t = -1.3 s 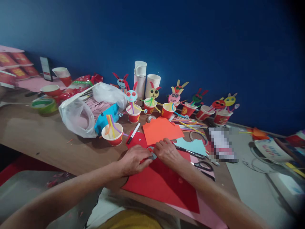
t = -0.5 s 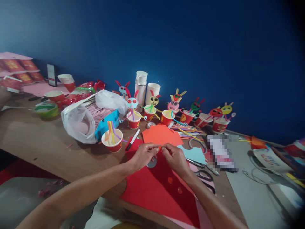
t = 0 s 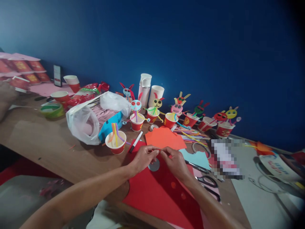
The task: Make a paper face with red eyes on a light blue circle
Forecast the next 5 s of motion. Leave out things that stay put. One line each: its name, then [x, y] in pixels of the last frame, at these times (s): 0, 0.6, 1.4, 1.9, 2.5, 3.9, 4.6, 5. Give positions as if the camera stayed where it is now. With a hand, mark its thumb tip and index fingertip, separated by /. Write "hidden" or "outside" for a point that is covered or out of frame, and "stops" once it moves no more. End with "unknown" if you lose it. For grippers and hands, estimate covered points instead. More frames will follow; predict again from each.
white glue pen: hidden hidden hidden [172, 131] [170, 133] [174, 155] [165, 146] [159, 143]
clear glue pen cap: hidden hidden hidden hidden hidden hidden [167, 142] [160, 137]
left hand: [158, 151]/[160, 154] [156, 148]/[157, 153] [158, 150]/[158, 155] [158, 150]/[158, 154] [158, 153]/[158, 156] [172, 163]/[173, 167] [167, 153]/[167, 156] [162, 144]/[163, 146]
right hand: [161, 151]/[160, 155] [170, 142]/[168, 144] [174, 129]/[175, 125] [175, 133]/[174, 129] [175, 136]/[174, 132] [176, 153]/[175, 154] [177, 153]/[175, 148] [174, 153]/[171, 148]

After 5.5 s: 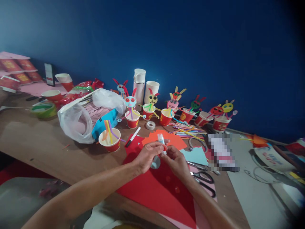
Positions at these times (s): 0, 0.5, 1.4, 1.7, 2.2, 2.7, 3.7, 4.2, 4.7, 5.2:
white glue pen: [162, 144] [160, 144] [161, 146] [161, 146] [163, 147] [163, 147] [162, 146] [162, 146] [185, 147] [171, 154]
clear glue pen cap: [160, 137] [156, 139] [156, 139] [156, 140] [157, 141] [158, 140] [157, 140] [158, 140] [162, 146] [162, 144]
right hand: [161, 154]/[162, 153] [167, 152]/[161, 156] [164, 155]/[164, 157] [170, 151]/[166, 168] [172, 149]/[168, 166] [172, 151]/[168, 163] [170, 151]/[167, 164] [169, 151]/[165, 160] [189, 146]/[189, 145] [172, 159]/[172, 150]

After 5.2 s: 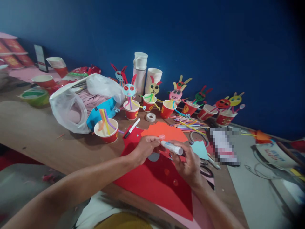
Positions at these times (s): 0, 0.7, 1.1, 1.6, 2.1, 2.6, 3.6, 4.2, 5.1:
small red paper circle: [161, 144] hidden hidden [165, 149] [164, 149] [164, 149] [163, 148] stops
left hand: [163, 141]/[165, 145] [161, 149]/[168, 145] [163, 149]/[169, 145] [162, 149]/[170, 143] [160, 151]/[169, 145] [163, 150]/[170, 145] [162, 149]/[168, 143] [159, 151]/[168, 146] [161, 146]/[165, 145]

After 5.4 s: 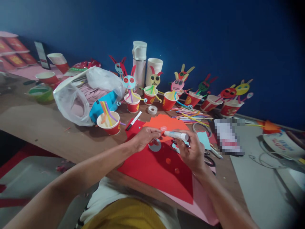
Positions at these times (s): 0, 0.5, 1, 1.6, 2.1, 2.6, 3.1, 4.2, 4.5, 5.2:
light blue paper circle: [155, 146] [155, 146] [155, 146] [155, 146] [155, 146] [156, 146] [162, 138] [161, 140] stops
small red paper circle: [162, 137] [160, 137] [151, 133] [146, 135] hidden hidden hidden hidden hidden hidden
small red paper circle: [152, 143] [152, 143] [152, 143] [152, 143] [152, 143] [152, 143] [158, 135] hidden hidden hidden
left hand: [162, 135]/[164, 136] [162, 138]/[161, 137] [149, 133]/[149, 135] [143, 134]/[142, 137] [147, 136]/[149, 138] [151, 143]/[152, 143] [158, 137]/[156, 137] [160, 138]/[164, 133] [163, 137]/[166, 132] [164, 137]/[168, 130]

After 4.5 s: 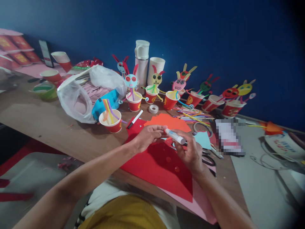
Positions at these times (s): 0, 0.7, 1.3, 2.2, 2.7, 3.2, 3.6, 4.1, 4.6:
left hand: [164, 135]/[167, 131] [165, 135]/[169, 129] [165, 142]/[171, 133] [163, 139]/[168, 129] [163, 142]/[171, 132] [164, 135]/[168, 133] [158, 127]/[165, 127] stops

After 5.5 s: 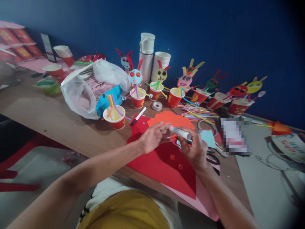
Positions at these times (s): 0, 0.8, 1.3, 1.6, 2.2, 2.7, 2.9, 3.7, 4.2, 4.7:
white glue pen: [180, 132] [181, 131] [180, 133] [183, 131] [188, 129] [189, 128] [188, 128] [185, 129] [181, 130] [175, 128]
left hand: [164, 122]/[174, 125] [163, 123]/[173, 125] [165, 123]/[175, 126] [165, 123]/[176, 128] [170, 130]/[174, 130] [164, 132]/[163, 134] [152, 133]/[153, 136] [149, 135]/[145, 141] [162, 135]/[162, 131] [176, 124]/[177, 124]
right hand: [179, 137]/[182, 129] [181, 136]/[183, 129] [179, 137]/[181, 130] [182, 135]/[184, 128] [189, 132]/[193, 127] [191, 131]/[194, 128] [191, 130]/[194, 127] [187, 132]/[191, 128] [185, 132]/[186, 129] [179, 135]/[180, 127]

